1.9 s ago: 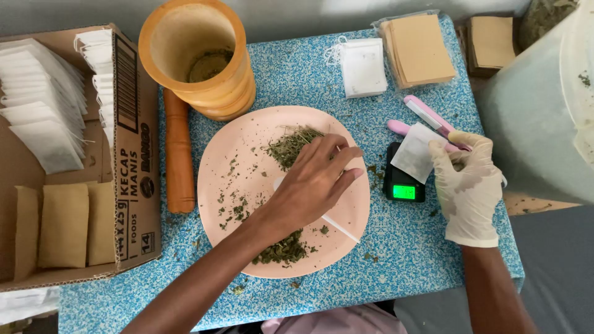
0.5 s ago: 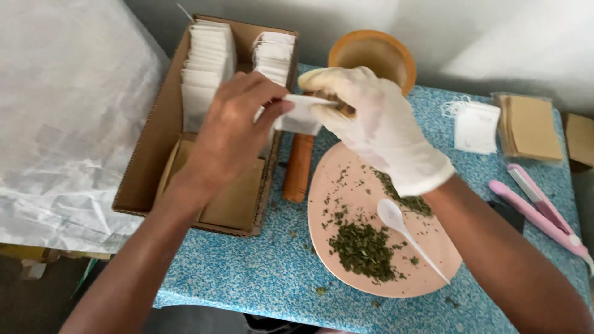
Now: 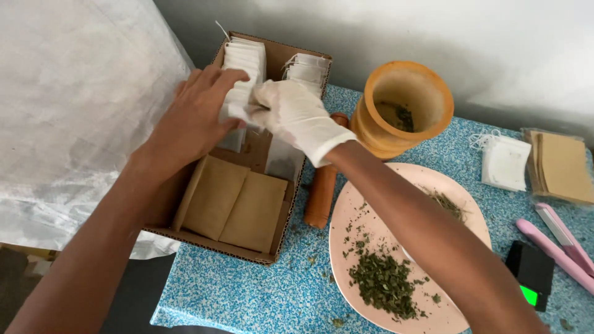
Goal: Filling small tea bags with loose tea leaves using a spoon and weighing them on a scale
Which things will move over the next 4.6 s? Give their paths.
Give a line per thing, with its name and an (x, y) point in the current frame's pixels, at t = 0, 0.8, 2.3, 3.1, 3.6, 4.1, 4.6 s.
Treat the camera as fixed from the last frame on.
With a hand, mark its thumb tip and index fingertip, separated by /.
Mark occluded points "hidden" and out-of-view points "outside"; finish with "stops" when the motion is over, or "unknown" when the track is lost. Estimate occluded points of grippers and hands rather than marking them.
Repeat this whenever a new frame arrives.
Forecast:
filled white tea bag: (241, 113) (230, 129) stops
white drawstring tea bag: (507, 164) (507, 164) (500, 161) (506, 206) (457, 216) (446, 219) (448, 219)
left hand: (239, 127)/(245, 83) (212, 121)/(218, 112) (471, 202)/(493, 195) (506, 223)/(468, 177) (459, 225)/(450, 204) (441, 230)/(459, 221) (431, 223)/(448, 215)
right hand: (254, 114)/(254, 116) (250, 155)/(237, 161) (491, 189)/(490, 178) (511, 214)/(506, 205) (450, 229)/(464, 218) (450, 227)/(440, 219) (456, 236)/(461, 231)

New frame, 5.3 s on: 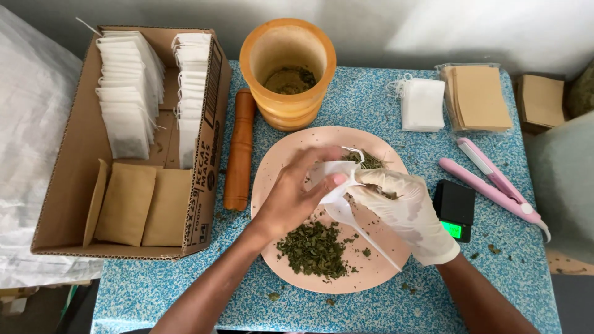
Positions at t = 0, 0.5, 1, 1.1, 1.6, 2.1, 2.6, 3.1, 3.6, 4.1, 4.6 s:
white drawstring tea bag: (336, 177) (339, 178) (347, 178) (349, 173) (352, 167) (348, 175) (350, 175) (344, 172) (345, 180) stops
left hand: (343, 177)/(343, 152) (339, 182)/(344, 161) (334, 184)/(344, 163) (334, 180)/(340, 161) (339, 186)/(338, 157) (338, 186)/(333, 147) (333, 188)/(342, 153) (331, 183)/(337, 149) (330, 184)/(332, 155) (339, 177)/(334, 190) (339, 176)/(343, 186)
right hand: (349, 202)/(355, 177) (340, 188)/(347, 172) (339, 194)/(349, 177) (344, 194)/(352, 170) (360, 187)/(367, 175) (357, 200)/(363, 183) (359, 198)/(366, 184) (372, 181)/(372, 172) (362, 204)/(359, 177) (363, 182)/(363, 187) (362, 174)/(364, 184)

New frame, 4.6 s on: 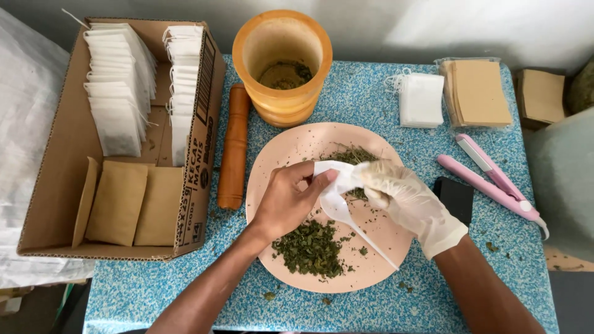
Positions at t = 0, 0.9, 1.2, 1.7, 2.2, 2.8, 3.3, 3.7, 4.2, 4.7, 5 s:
white drawstring tea bag: (338, 176) (348, 175) (347, 181) (348, 176) (348, 178) (343, 179) (339, 182) (344, 187) (342, 189) (352, 183) (356, 170)
left hand: (336, 173)/(340, 183) (342, 177)/(341, 187) (342, 178)/(334, 192) (334, 177)/(334, 187) (331, 180)/(336, 183) (336, 185)/(344, 179) (332, 186)/(338, 184) (335, 190)/(345, 187) (330, 186)/(343, 181) (328, 197)/(346, 171) (318, 184)/(343, 172)
right hand: (360, 171)/(362, 181) (366, 183)/(364, 180) (363, 189)/(361, 191) (363, 180)/(364, 189) (365, 182)/(365, 194) (359, 174)/(365, 177) (367, 181)/(360, 184) (369, 166)/(367, 190) (363, 181)/(360, 187) (377, 185)/(376, 187) (403, 145)/(375, 167)

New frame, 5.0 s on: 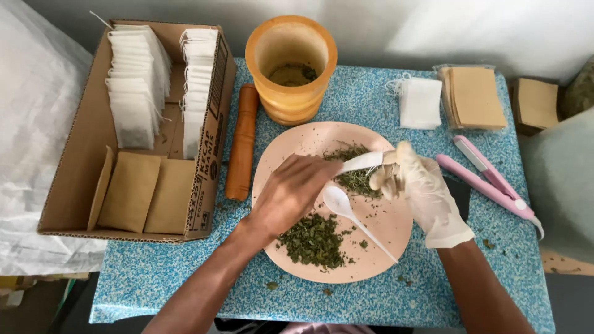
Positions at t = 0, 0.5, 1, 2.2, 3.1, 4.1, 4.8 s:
white drawstring tea bag: (358, 163) (347, 189) (343, 193) (304, 175) (305, 176) (306, 179) (313, 188)
white plastic spoon: (356, 221) (356, 221) (356, 221) (371, 212) (385, 197) (364, 204) (395, 178)
left hand: (322, 176)/(347, 164) (360, 215)/(358, 160) (358, 217)/(357, 169) (321, 189)/(314, 152) (317, 192)/(311, 158) (325, 199)/(315, 157) (331, 217)/(319, 168)
right hand: (403, 140)/(376, 162) (371, 197)/(364, 185) (371, 192)/(358, 196) (365, 209)/(364, 199) (391, 195)/(357, 190) (359, 203)/(351, 201) (408, 172)/(389, 175)

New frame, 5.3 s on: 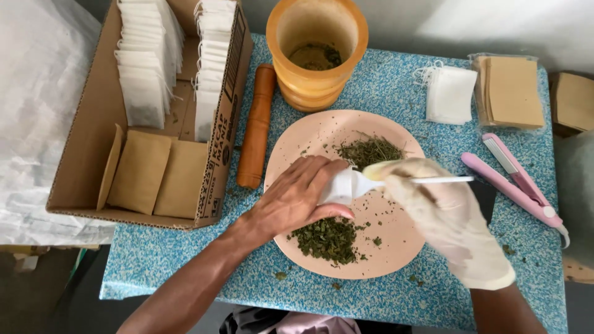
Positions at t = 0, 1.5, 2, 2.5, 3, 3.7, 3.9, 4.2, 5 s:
white drawstring tea bag: (337, 187) (331, 174) (331, 175) (332, 184) (335, 190) (338, 191) (336, 188) (335, 181) (326, 173)
white plastic spoon: (404, 182) (390, 196) (380, 200) (418, 186) (422, 173) (392, 178) (372, 185) (396, 210) (373, 192)
left hand: (352, 218)/(343, 166) (345, 196)/(341, 151) (348, 197)/(341, 151) (349, 211)/(338, 161) (353, 219)/(343, 167) (355, 220)/(346, 168) (356, 214)/(342, 166) (344, 196)/(340, 158) (338, 188)/(334, 146)
right hand: (392, 186)/(371, 174) (387, 200)/(373, 192) (373, 203)/(365, 197) (434, 182)/(407, 184) (434, 168)/(411, 168) (379, 185)/(365, 182) (365, 182)/(360, 181) (382, 200)/(378, 192) (370, 198)/(357, 189)

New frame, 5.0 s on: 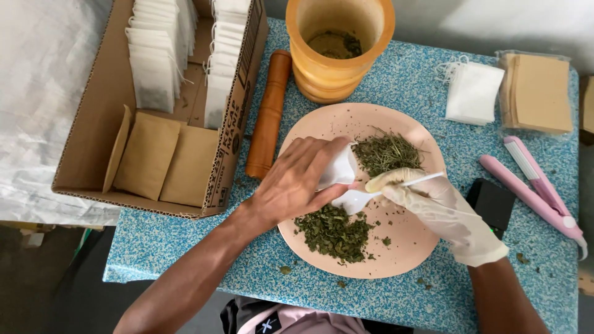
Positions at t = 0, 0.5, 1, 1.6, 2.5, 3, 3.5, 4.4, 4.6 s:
white drawstring tea bag: (338, 168) (341, 168) (336, 175) (347, 184) (341, 171) (340, 169) (340, 170) (341, 179) (342, 178)
white plastic spoon: (386, 190) (383, 195) (425, 184) (422, 170) (436, 174) (373, 191) (375, 195) (429, 156) (430, 158)
left hand: (350, 185)/(348, 140) (351, 185)/(350, 144) (346, 192)/(348, 152) (359, 207)/(358, 161) (351, 187)/(349, 150) (349, 183)/(354, 146) (351, 187)/(353, 146) (357, 201)/(351, 154) (356, 200)/(351, 154)
right hand: (384, 196)/(370, 186) (378, 194)/(369, 191) (432, 186)/(406, 184) (412, 177)/(394, 168) (424, 164)/(409, 167) (359, 199)/(351, 182) (369, 196)/(362, 186) (433, 154)/(415, 154) (420, 162)/(408, 156)

